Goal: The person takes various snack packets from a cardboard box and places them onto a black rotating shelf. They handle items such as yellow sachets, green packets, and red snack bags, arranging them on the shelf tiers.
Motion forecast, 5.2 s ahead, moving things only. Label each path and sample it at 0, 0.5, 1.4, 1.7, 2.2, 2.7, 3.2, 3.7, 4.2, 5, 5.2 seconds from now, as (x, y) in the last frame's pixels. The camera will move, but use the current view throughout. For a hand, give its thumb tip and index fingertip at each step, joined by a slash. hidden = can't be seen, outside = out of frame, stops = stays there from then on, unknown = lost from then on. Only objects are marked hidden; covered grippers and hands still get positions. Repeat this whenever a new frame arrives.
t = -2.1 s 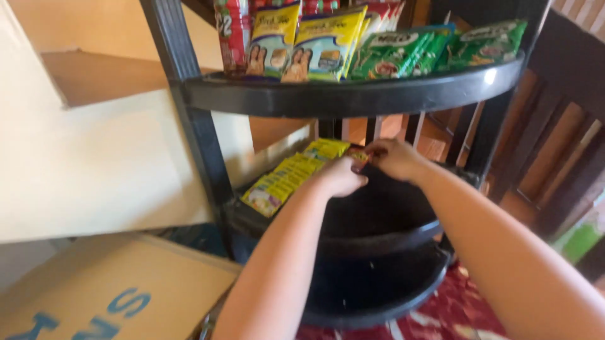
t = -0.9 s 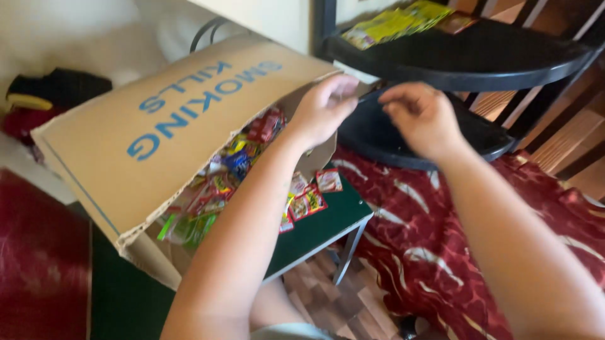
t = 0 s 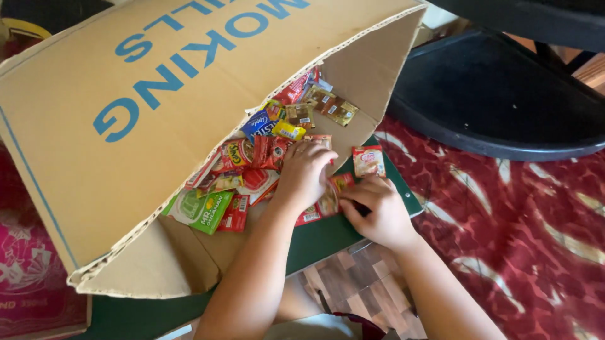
red Ginisa seasoning sachet: (335, 193) (348, 207) (369, 177) (361, 186) (369, 176) (364, 171) (365, 171) (462, 153) outside outside outside
left hand: (322, 168)/(333, 156) (348, 209)/(344, 176) (362, 191)/(365, 176) (360, 183)/(367, 178) (359, 187)/(358, 172) (354, 179)/(352, 168) (353, 179)/(349, 167) (433, 159)/(430, 138) (585, 85)/(586, 48) outside outside
right hand: (346, 204)/(343, 197) (367, 175)/(372, 153) (387, 175)/(384, 173) (379, 182)/(377, 178) (383, 178)/(381, 175) (374, 184)/(370, 181) (379, 183)/(376, 181) (482, 172)/(478, 165) outside outside outside

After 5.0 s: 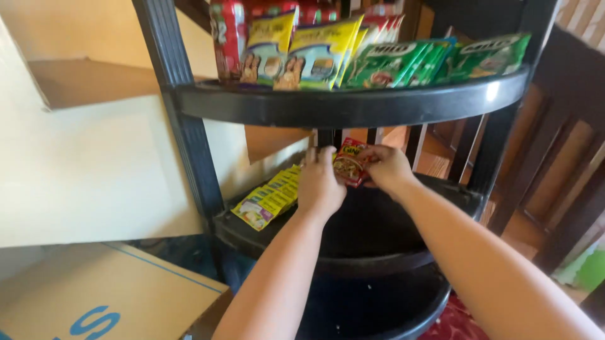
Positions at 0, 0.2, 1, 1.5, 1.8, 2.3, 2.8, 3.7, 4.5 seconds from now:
red Ginisa seasoning sachet: (352, 162) (352, 164) (347, 168) (347, 169) (346, 169) (349, 166) (356, 170) (327, 328) hidden
left hand: (335, 180)/(331, 147) (345, 191)/(340, 166) (357, 190)/(343, 179) (357, 189)/(344, 178) (357, 189)/(344, 179) (356, 189)/(344, 179) (354, 178)/(342, 154) outside outside
right hand: (369, 169)/(358, 158) (364, 163)/(356, 159) (379, 165)/(371, 155) (373, 162)/(364, 155) (373, 163)/(364, 156) (374, 160)/(366, 153) (365, 157)/(361, 151) outside outside

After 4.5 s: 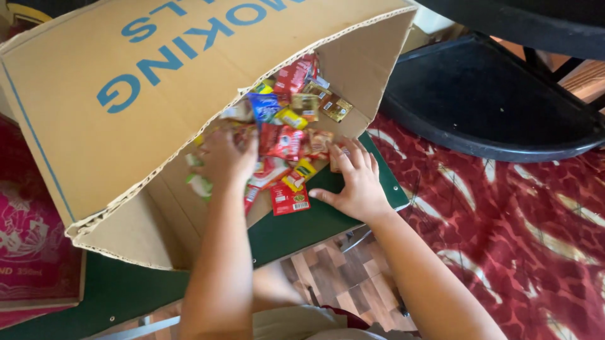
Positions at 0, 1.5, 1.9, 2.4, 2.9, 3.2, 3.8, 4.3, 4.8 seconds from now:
red Ginisa seasoning sachet: hidden hidden hidden (319, 133) (319, 133) (320, 133) (358, 151) (351, 169) (354, 171)
green Mr. Gulaman packet: (199, 179) (249, 167) stops
red Nescafe sachet: (282, 142) (327, 140) (330, 139) (284, 112) stops
red Mr. Gulaman packet: (267, 172) (305, 148) stops
left hand: (254, 133)/(223, 123) (277, 134)/(264, 109) (326, 171)/(324, 147) (302, 153)/(296, 127) (338, 174)/(333, 150) (341, 165)/(323, 138) (339, 162)/(338, 154) (344, 169)/(339, 138) (351, 173)/(353, 165)
right hand: (312, 195)/(331, 144) (337, 172)/(346, 143) (351, 172)/(339, 154) (349, 167)/(340, 152) (352, 169)/(345, 155) (353, 166)/(348, 152) (382, 157)/(370, 143) (368, 164)/(371, 147) (369, 164)/(365, 162)

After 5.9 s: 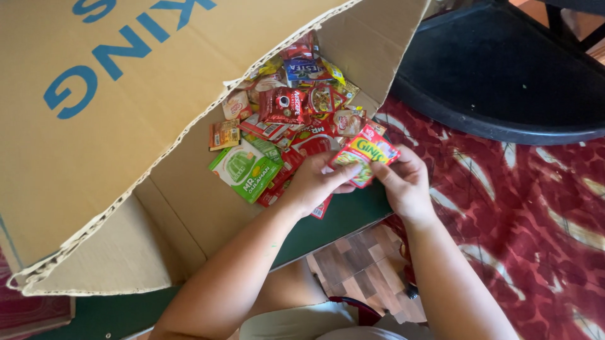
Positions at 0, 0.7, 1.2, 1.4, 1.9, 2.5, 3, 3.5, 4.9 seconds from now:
red Ginisa seasoning sachet: (364, 157) (355, 153) (356, 156) (359, 155) (361, 158) (366, 168) (362, 181) (363, 192) (358, 170)
left hand: (355, 167)/(362, 161) (350, 161)/(357, 148) (358, 173)/(361, 166) (358, 175)/(361, 169) (360, 177)/(363, 172) (359, 177)/(363, 170) (348, 163)/(353, 156) (353, 169)/(357, 169) (351, 173)/(353, 159)
right hand: (377, 165)/(377, 153) (375, 165)/(375, 154) (372, 163)/(368, 159) (374, 162)/(370, 158) (380, 158)/(374, 159) (384, 154)/(377, 150) (374, 162)/(370, 155) (374, 166)/(370, 167) (384, 154)/(382, 147)

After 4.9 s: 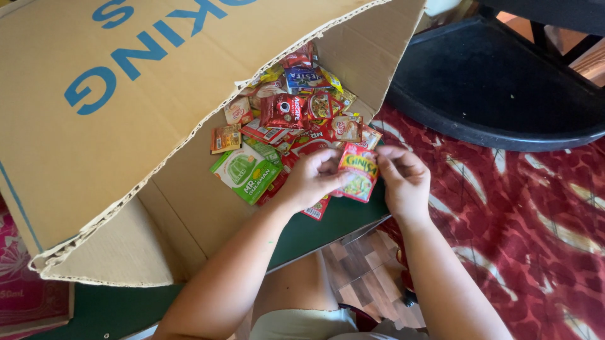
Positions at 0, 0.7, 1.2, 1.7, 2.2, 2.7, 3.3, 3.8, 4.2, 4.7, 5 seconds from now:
red Ginisa seasoning sachet: (357, 173) (374, 136) outside outside outside outside outside outside outside outside outside
left hand: (350, 176)/(352, 162) (354, 150)/(344, 128) (557, 55)/(559, 46) outside outside outside outside outside outside outside outside
right hand: (382, 158)/(380, 151) (389, 159)/(392, 157) outside outside outside outside outside outside outside outside outside

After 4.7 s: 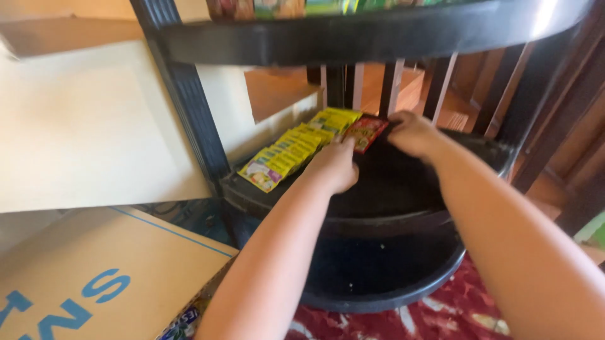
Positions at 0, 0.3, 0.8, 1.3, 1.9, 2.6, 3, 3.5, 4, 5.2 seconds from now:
left hand: (350, 165)/(349, 145) (364, 179)/(365, 130) outside/(396, 301) outside outside outside outside outside outside outside
right hand: (392, 136)/(390, 118) (408, 137)/(401, 122) (432, 232)/(416, 216) outside outside outside/(176, 327) outside outside outside outside

